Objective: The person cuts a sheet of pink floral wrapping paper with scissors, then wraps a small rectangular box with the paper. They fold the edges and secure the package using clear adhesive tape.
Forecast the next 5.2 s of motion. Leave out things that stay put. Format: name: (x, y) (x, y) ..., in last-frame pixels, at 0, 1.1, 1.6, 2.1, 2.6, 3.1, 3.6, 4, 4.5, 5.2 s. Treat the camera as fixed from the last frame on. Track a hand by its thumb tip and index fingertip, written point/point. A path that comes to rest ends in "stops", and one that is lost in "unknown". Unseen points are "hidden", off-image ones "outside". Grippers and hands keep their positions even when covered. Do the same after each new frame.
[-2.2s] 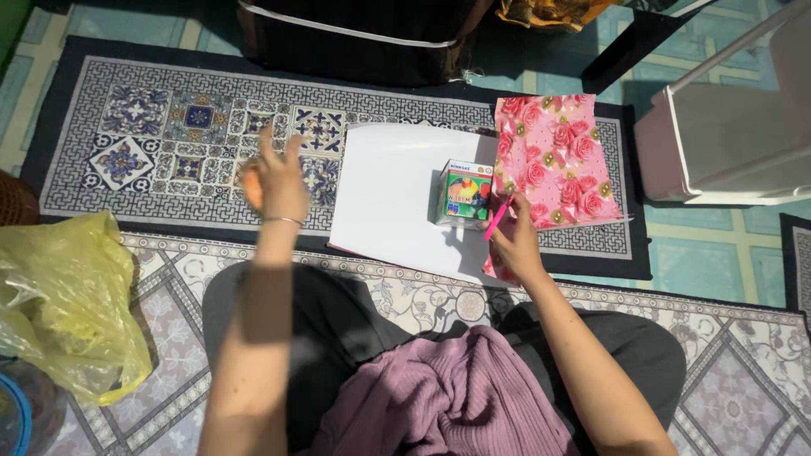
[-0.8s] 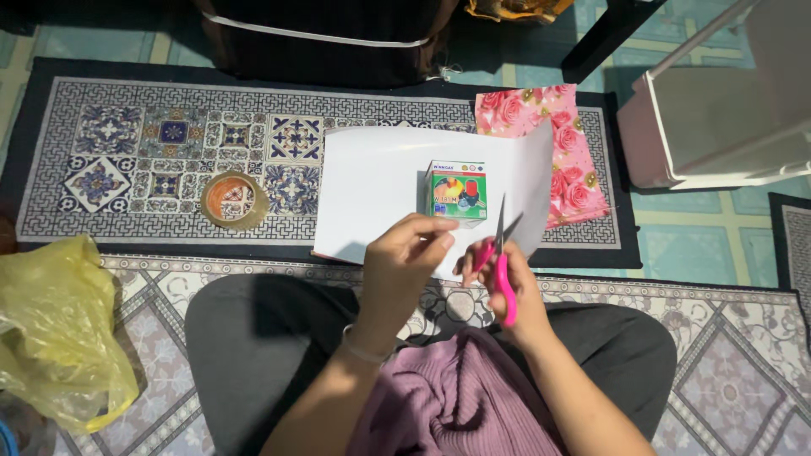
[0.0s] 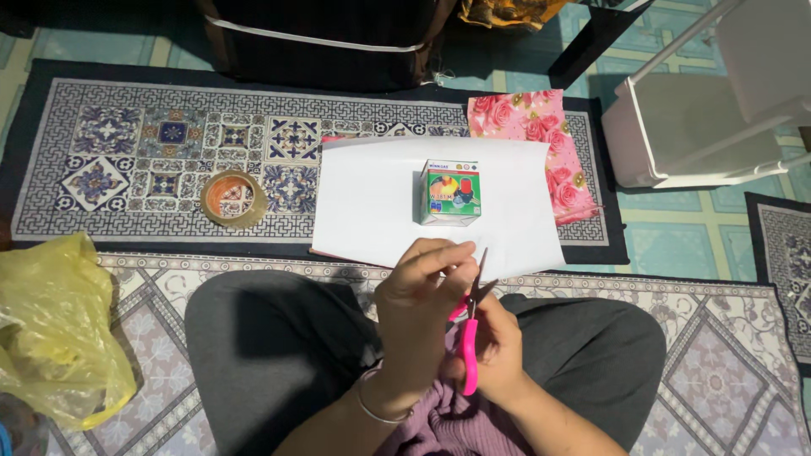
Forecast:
pink-handled scissors: (471, 317) (483, 307) (489, 303) (485, 222) (495, 202) (498, 199) (505, 196) (502, 196) (509, 196) (459, 317)
small strip of clear tape: (476, 256) (494, 255) (481, 256) hidden hidden hidden hidden hidden hidden (449, 244)
left hand: (473, 272)/(470, 251) (471, 275)/(478, 255) (474, 277)/(472, 250) (504, 321)/(497, 294) (530, 312)/(513, 260) (526, 310)/(506, 246) (523, 314)/(507, 247) (525, 317)/(510, 251) (529, 317)/(500, 240) (448, 264)/(444, 233)
right hand: (447, 369)/(459, 291) (458, 349)/(469, 297) (483, 364)/(469, 305) (490, 266)/(504, 218) (489, 242)/(513, 198) (489, 241)/(515, 198) (491, 238)/(521, 194) (490, 240)/(519, 195) (492, 233)/(526, 195) (457, 373)/(438, 289)

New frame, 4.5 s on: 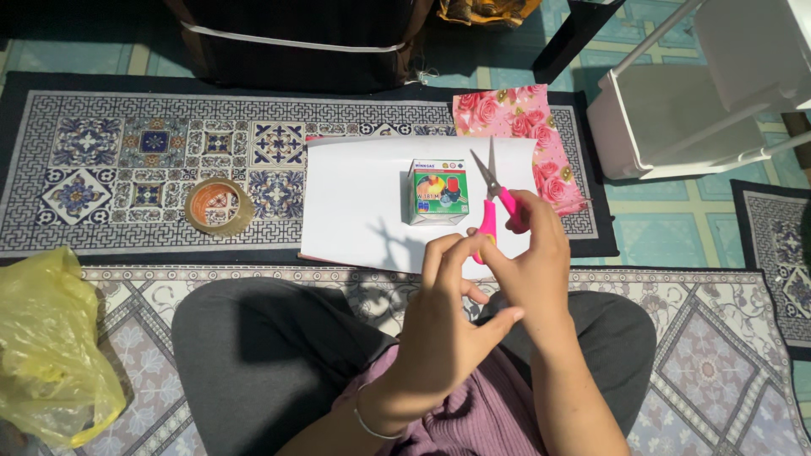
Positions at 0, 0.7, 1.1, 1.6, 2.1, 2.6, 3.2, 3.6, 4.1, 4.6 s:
pink-handled scissors: (494, 198) (448, 321) (489, 297) (583, 256) (556, 265) (449, 273) (441, 274) (441, 275) (441, 273) (437, 283)
small strip of clear tape: hidden (433, 249) (446, 262) (505, 270) (481, 290) (420, 223) (432, 232) stops
left hand: (517, 319)/(485, 243) (432, 270)/(427, 238) (442, 291)/(441, 248) (491, 302)/(505, 268) (471, 289)/(461, 284) (414, 228)/(413, 225) (426, 236)/(423, 233) (427, 238)/(423, 237) (423, 234)/(421, 236) (423, 239)/(407, 226)
right hand: (479, 236)/(511, 196) (447, 379)/(427, 294) (469, 352)/(468, 271) (522, 278)/(559, 240) (498, 293)/(532, 251) (436, 319)/(433, 277) (426, 313)/(426, 278) (426, 312)/(428, 283) (427, 309)/(431, 285) (426, 323)/(423, 291)

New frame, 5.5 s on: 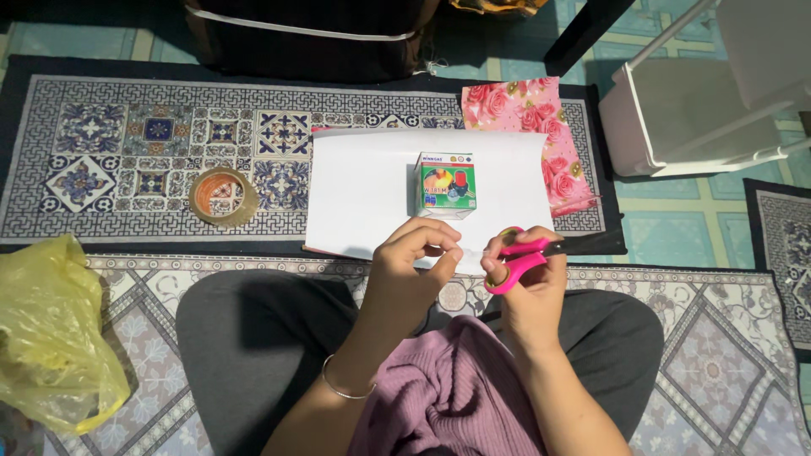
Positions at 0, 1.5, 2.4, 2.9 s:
pink-handled scissors: (532, 253) (516, 217) (519, 263) (586, 246)
small strip of clear tape: (470, 257) hidden (475, 222) (515, 243)
left hand: (458, 254)/(455, 248) (525, 320)/(505, 282) (454, 253)/(479, 229) (496, 268)/(509, 241)
right hand: (482, 265)/(518, 240) (485, 221)/(514, 205) (480, 289)/(492, 243) (523, 247)/(560, 230)

